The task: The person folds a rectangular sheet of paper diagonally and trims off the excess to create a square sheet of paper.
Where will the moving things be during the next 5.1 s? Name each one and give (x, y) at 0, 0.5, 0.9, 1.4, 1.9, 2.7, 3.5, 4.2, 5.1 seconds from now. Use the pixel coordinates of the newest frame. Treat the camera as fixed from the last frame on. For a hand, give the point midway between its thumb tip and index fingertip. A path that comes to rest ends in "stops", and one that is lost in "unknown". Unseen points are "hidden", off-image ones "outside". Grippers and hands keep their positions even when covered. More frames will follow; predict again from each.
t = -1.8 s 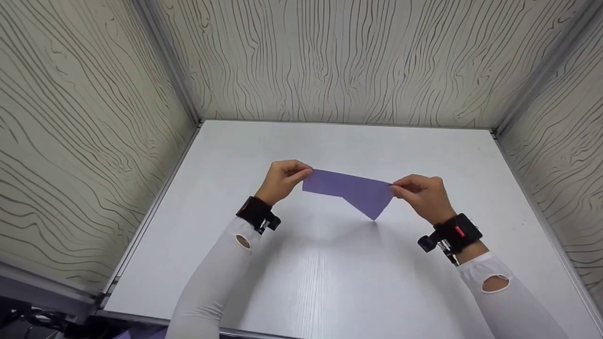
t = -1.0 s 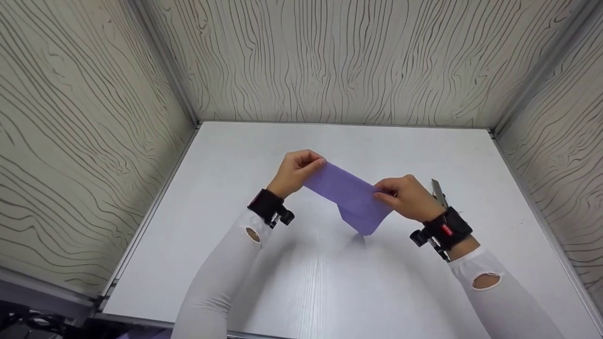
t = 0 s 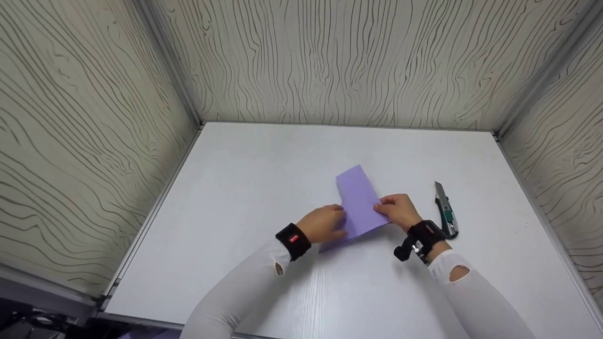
folded purple paper sheet: (359, 206) (357, 212) (355, 210) (353, 208) (351, 206) (343, 199) (341, 197) stops
black and green utility knife: (446, 210) (446, 210) (446, 210) (445, 208) (445, 207) (398, 209) (375, 230) (380, 227) (390, 221)
left hand: (351, 236) (349, 251) (348, 249) (348, 246) (348, 240) (345, 233) stops
right hand: (381, 215) (380, 220) (386, 217) (429, 204) (451, 226) (404, 221) (383, 246) (388, 243) (398, 235)

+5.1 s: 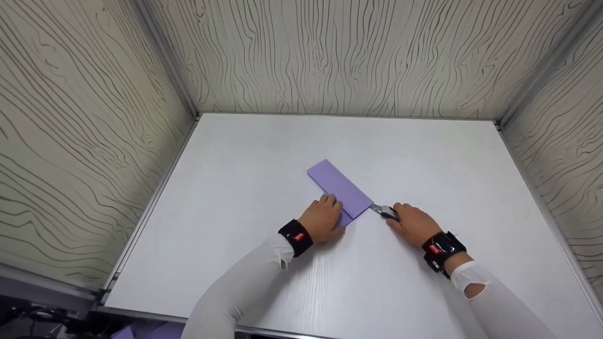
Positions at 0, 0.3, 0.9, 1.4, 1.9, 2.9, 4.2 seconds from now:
black and green utility knife: (391, 214) (389, 214) (389, 212) (382, 222) stops
right hand: (398, 226) (395, 227) (396, 227) (391, 236) stops

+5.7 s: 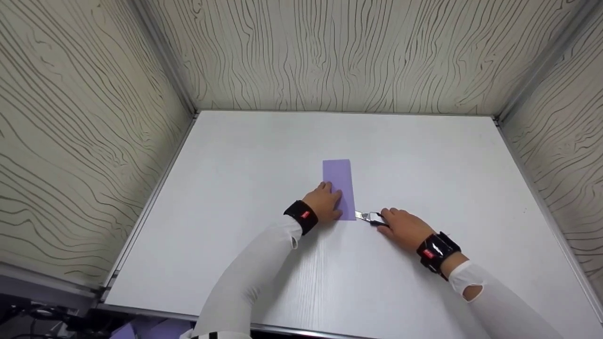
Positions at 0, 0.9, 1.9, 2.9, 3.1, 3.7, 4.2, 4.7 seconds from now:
right hand: (387, 233) (387, 231) (385, 227) (384, 223) (383, 221) (384, 221) (383, 229) (384, 226)

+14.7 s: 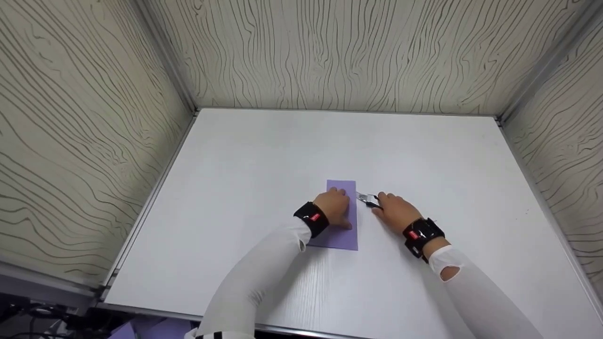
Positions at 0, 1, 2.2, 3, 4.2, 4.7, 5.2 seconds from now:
black and green utility knife: (375, 202) (375, 198) (375, 198) (376, 197) (375, 193) (384, 189) (412, 189)
right hand: (384, 215) (383, 212) (383, 210) (383, 210) (382, 206) (391, 202) (423, 201)

